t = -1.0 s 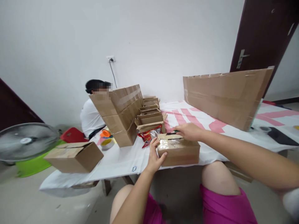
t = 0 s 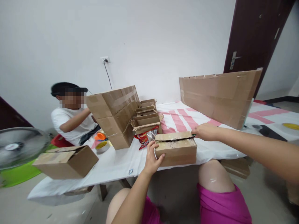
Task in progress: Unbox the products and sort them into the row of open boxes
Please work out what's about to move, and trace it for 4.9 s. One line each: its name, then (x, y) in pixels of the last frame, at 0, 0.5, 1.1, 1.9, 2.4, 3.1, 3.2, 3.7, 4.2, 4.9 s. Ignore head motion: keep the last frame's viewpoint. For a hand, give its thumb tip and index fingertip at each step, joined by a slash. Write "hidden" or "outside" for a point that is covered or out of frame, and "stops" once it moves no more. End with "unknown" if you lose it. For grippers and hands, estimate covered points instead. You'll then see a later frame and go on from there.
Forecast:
green utility knife: (199, 134) (217, 148) hidden hidden hidden hidden hidden hidden hidden hidden
left hand: (163, 153)/(158, 146) (163, 153)/(158, 145) (160, 151)/(159, 147) (161, 150)/(160, 147) (160, 151)/(159, 145) (161, 151)/(158, 142) (161, 151)/(158, 142) (161, 150)/(160, 142) (169, 142)/(167, 140) (168, 141)/(167, 135)
right hand: (196, 136)/(194, 137) (216, 148)/(213, 148) (181, 140)/(178, 137) (174, 132)/(173, 133) (178, 129)/(177, 131) (182, 134)/(182, 137) (182, 132)/(182, 136) (180, 133)/(181, 137) (182, 128)/(181, 132) (178, 133)/(175, 135)

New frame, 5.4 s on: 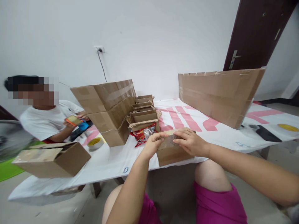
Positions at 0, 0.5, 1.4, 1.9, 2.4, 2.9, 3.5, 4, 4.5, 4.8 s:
left hand: (166, 139)/(168, 136) (166, 140)/(168, 135) (170, 142)/(166, 138) (170, 141)/(167, 140) (169, 140)/(170, 135) (169, 139)/(170, 137) (167, 140)/(169, 134) (171, 157)/(167, 134) (166, 159)/(165, 131) (152, 139)/(149, 126)
right hand: (181, 143)/(173, 143) (172, 161)/(167, 141) (173, 140)/(172, 140) (171, 138)/(169, 140) (174, 136)/(173, 136) (177, 150)/(174, 132) (184, 146)/(182, 142) (182, 145)/(180, 145) (171, 144)/(172, 141) (173, 147)/(170, 145)

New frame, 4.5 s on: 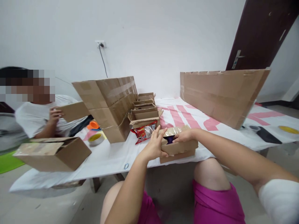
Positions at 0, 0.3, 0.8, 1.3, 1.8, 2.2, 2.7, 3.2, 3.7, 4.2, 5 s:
small taped cardboard box: (178, 146) (177, 145) (177, 144) (177, 141) (157, 133) (157, 133) (156, 133) (156, 133) (156, 136) (152, 133) (151, 128)
purple tissue pack: (171, 139) (171, 139) (172, 140) (173, 139) (186, 114) (191, 140) (191, 144) (194, 102) (187, 140) stops
left hand: (167, 156)/(166, 129) (154, 136)/(150, 123) (164, 153)/(153, 125) (164, 151)/(152, 125) (145, 141)/(136, 124) (158, 140)/(160, 131) (186, 156)/(181, 143) (194, 111)/(187, 103) (169, 148)/(166, 148) (159, 138)/(157, 143) (152, 138)/(152, 142)
right hand: (172, 142)/(173, 140) (173, 145)/(171, 143) (177, 147)/(173, 141) (176, 135)/(175, 137) (198, 112)/(198, 112) (196, 139)/(195, 132) (196, 148)/(196, 139) (198, 106)/(198, 101) (189, 141)/(190, 136) stops

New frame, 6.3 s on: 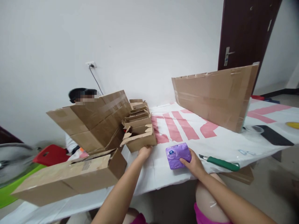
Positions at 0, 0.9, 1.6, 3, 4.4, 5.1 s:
purple tissue pack: (178, 156) (139, 153) (137, 153) stops
small taped cardboard box: (96, 171) (96, 171) (96, 171) (96, 175) (95, 179) (128, 189)
left hand: (153, 146)/(150, 144) (135, 157)/(135, 146) (141, 153)/(139, 148) (88, 185)/(95, 173) (83, 188)/(81, 178) (107, 196)/(111, 183)
right hand: (181, 158)/(185, 148) (181, 161)/(181, 155) (183, 161)/(182, 159) (183, 162)/(182, 162) stops

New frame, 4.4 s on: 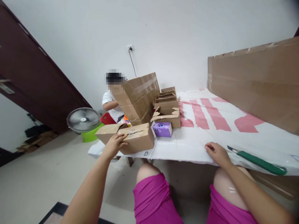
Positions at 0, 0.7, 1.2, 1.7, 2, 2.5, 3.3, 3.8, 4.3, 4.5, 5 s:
green utility knife: (257, 161) (257, 161) (246, 150) (204, 118) (207, 123) (213, 131) (226, 159) stops
small taped cardboard box: (135, 139) (158, 151) (194, 142) (189, 141) (188, 142) (189, 142) (195, 142) (187, 143) stops
left hand: (128, 141)/(127, 136) (144, 150)/(146, 143) (182, 142)/(178, 130) (178, 145)/(168, 130) (177, 142)/(171, 132) (178, 141)/(171, 132) (175, 140)/(175, 134) stops
right hand: (206, 147)/(205, 147) (206, 147)/(205, 147) (236, 150)/(235, 146) (208, 119)/(200, 114) (182, 130)/(173, 128) (225, 131)/(212, 130) (230, 133)/(228, 133) (187, 135)/(189, 130) (191, 133)/(191, 134) (193, 126)/(190, 124) (186, 133)/(187, 135)

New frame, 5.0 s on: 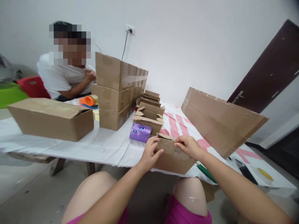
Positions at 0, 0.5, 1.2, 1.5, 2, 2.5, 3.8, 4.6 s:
white multicolored soft packet: hidden hidden hidden hidden (173, 150) (173, 150) (170, 148) (165, 143)
left hand: (163, 149)/(164, 143) (163, 148)/(164, 142) (162, 149)/(164, 143) (163, 150)/(164, 144) (161, 150)/(161, 151) (164, 154)/(161, 152) (164, 158)/(157, 135) (159, 164)/(150, 131)
right hand: (175, 144)/(174, 145) (177, 150)/(178, 147) (180, 144)/(180, 145) (178, 144)/(180, 147) (172, 173)/(174, 169) (177, 145)/(174, 137) (172, 156)/(164, 145) (171, 153)/(167, 137)

